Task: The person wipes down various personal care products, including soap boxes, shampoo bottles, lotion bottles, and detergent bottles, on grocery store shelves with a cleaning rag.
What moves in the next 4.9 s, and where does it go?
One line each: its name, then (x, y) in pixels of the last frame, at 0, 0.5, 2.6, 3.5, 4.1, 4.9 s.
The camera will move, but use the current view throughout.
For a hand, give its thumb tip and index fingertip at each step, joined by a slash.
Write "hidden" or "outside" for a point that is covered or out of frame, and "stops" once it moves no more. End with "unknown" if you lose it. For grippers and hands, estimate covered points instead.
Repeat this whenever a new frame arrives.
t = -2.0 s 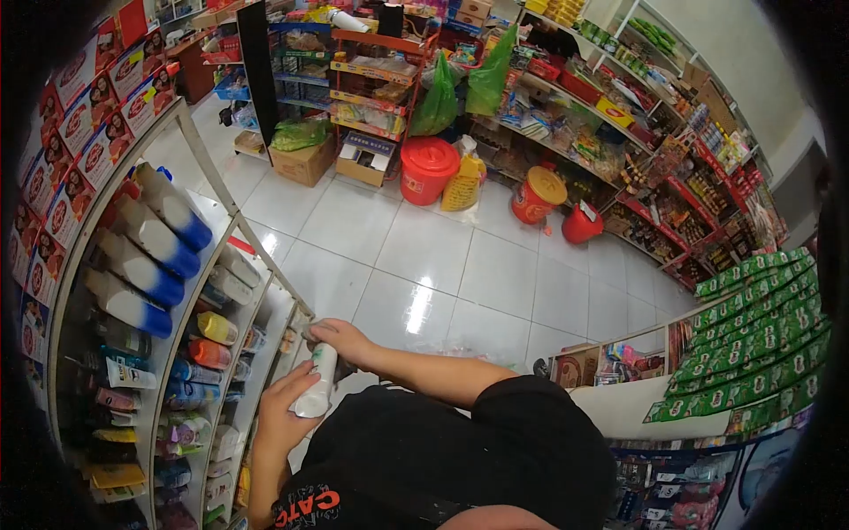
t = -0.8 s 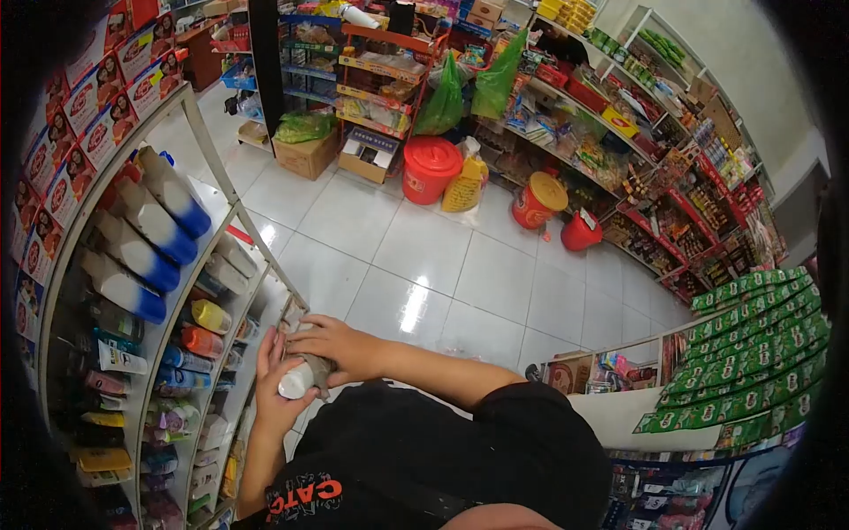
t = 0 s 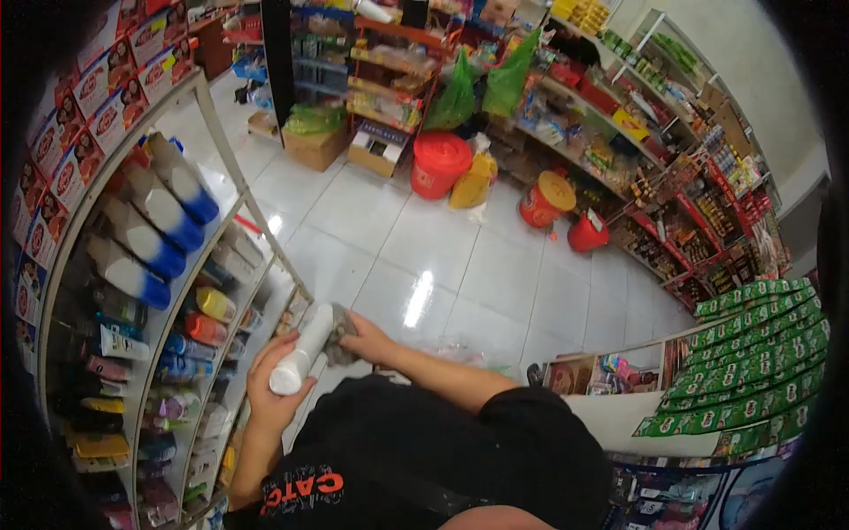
grey cleaning rag: (340, 337) (345, 334) (261, 365) (241, 383) (223, 391) (220, 443)
white shampoo bottle: (304, 350) (320, 332) (92, 466) (100, 471) stops
left hand: (310, 381)/(289, 345) (333, 348)/(315, 322) (94, 465)/(90, 456) unknown
right hand: (333, 340)/(326, 317) (345, 360)/(333, 304) (263, 355)/(258, 358) (236, 375)/(236, 369) (222, 403)/(219, 385) (223, 465)/(201, 405)

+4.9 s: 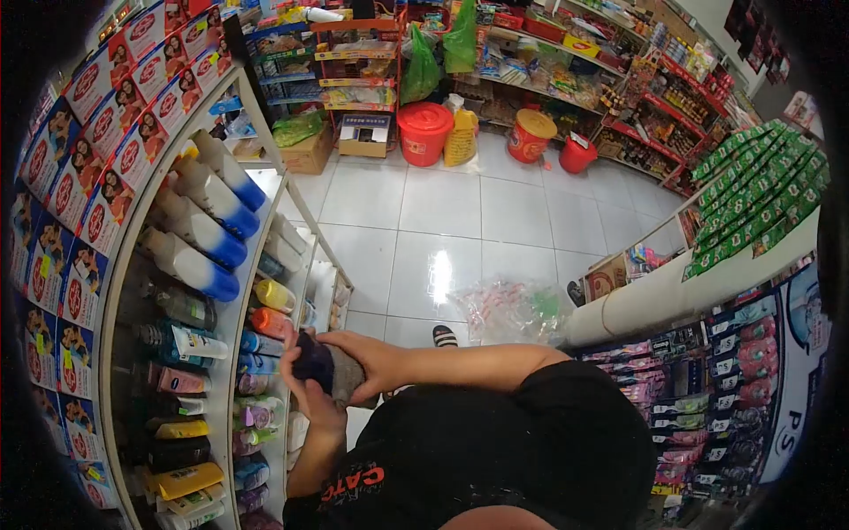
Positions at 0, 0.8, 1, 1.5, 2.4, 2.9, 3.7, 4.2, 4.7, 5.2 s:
grey cleaning rag: (344, 372) (408, 306) (438, 308) (453, 271) (438, 281) (433, 316) (452, 238) (401, 296) (346, 316) (340, 314)
dark blue shampoo bottle: (313, 363) (372, 299) (401, 282) (382, 265) (405, 260) (401, 266) (427, 281) (392, 336) outside outside
left hand: (303, 380)/(296, 345) (365, 298)/(337, 266) (391, 274)/(355, 247) (409, 280)/(400, 263) (438, 287)/(398, 260) (434, 291)/(384, 267) (443, 310)/(437, 299) (401, 348)/(388, 331) outside outside
right hand: (351, 401)/(317, 335) (413, 322)/(382, 295) (436, 323)/(401, 283) (451, 275)/(439, 242) (440, 309)/(405, 280) (422, 306)/(395, 302) (445, 267)/(442, 224) (394, 290)/(385, 280) (344, 313)/(329, 302) (336, 313)/(323, 300)

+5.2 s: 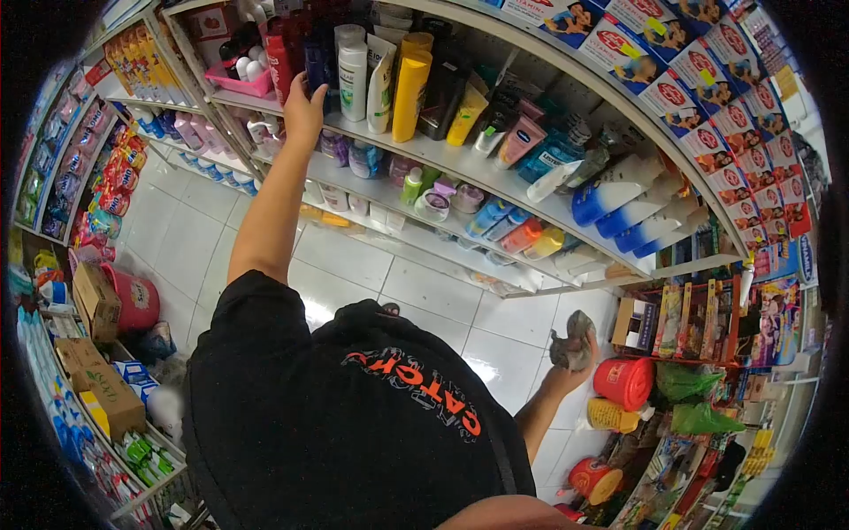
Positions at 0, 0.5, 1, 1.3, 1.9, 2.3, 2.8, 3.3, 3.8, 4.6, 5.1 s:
grey cleaning rag: (573, 343) (570, 331) (576, 353) (607, 369) (641, 459) (655, 475) (709, 418) (707, 409) (722, 396) (735, 375) (735, 385)
red shampoo bottle: (280, 66) (284, 66) (259, 78) (308, 85) (661, 447) (653, 463) (720, 405) (716, 392) (729, 388) (740, 364) (741, 384)
left hand: (325, 84)/(307, 76) (302, 93)/(273, 88) (279, 98)/(254, 96) (350, 120)/(342, 97) (649, 439)/(655, 430) (648, 455)/(643, 460) (713, 404)/(709, 407) (704, 391)/(707, 393) (719, 389)/(722, 379) (735, 378)/(733, 359) (733, 398)/(736, 374)
right hand: (576, 340)/(587, 330) (573, 327)/(586, 317) (565, 354)/(585, 342) (598, 369)/(620, 359) (626, 460)/(652, 448) (653, 471)/(660, 467) (707, 414)/(713, 411) (712, 412)/(708, 410) (723, 393)/(721, 388) (733, 380)/(737, 366) (733, 389)/(735, 377)

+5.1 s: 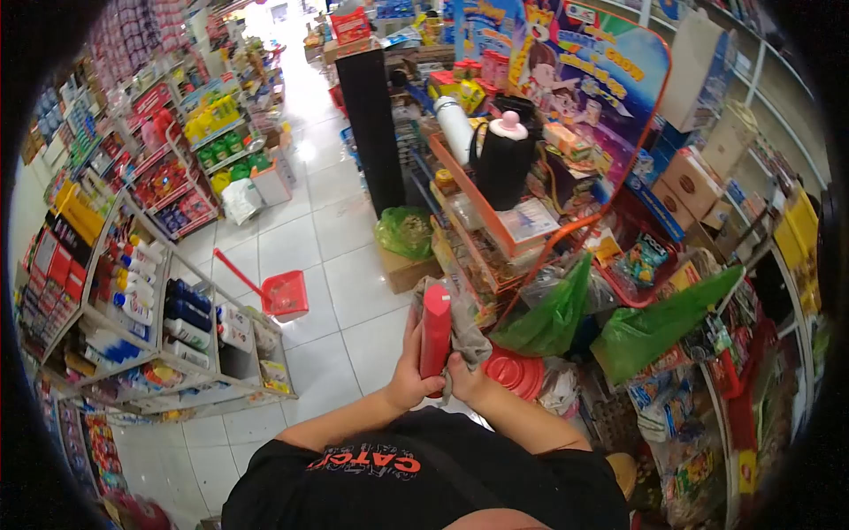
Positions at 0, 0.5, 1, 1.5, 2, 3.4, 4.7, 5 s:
grey cleaning rag: (463, 331) (490, 354) (474, 405) (388, 356) (216, 391) (110, 415) (105, 393) (105, 392)
red shampoo bottle: (434, 334) (447, 353) (474, 362) (363, 368) (210, 400) (92, 416) (71, 370) (70, 368)
left hand: (444, 385)/(425, 313) (466, 405)/(450, 312) (464, 408)/(486, 343) (371, 400)/(354, 356) (202, 413)/(195, 394) (90, 417)/(88, 418) (68, 373)/(67, 370) (71, 375)/(68, 374)
right hand: (442, 355)/(440, 318) (468, 368)/(461, 343) (477, 375)/(458, 371) (381, 376)/(371, 358) (214, 398)/(217, 384) (108, 415)/(106, 412) (104, 388)/(105, 384) (103, 388)/(105, 383)

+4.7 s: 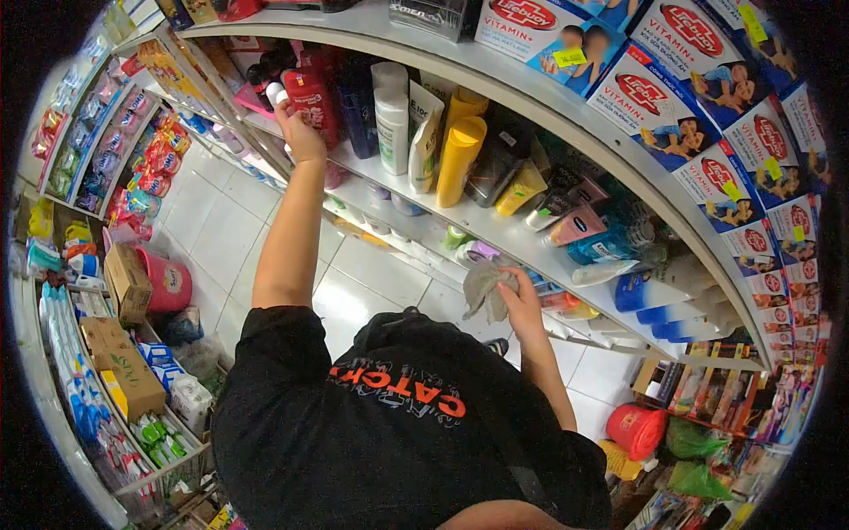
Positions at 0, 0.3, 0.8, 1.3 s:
grey cleaning rag: (487, 290) (492, 288) (505, 309) (646, 400)
dark blue shampoo bottle: (358, 117) (358, 117) (325, 121) (589, 330)
left hand: (298, 108)/(294, 96) (321, 129)/(302, 117) (341, 147)/(316, 134) (569, 352)/(578, 318)
right hand: (500, 284)/(502, 271) (503, 285)/(505, 271) (507, 305)/(510, 288) (625, 421)/(648, 402)

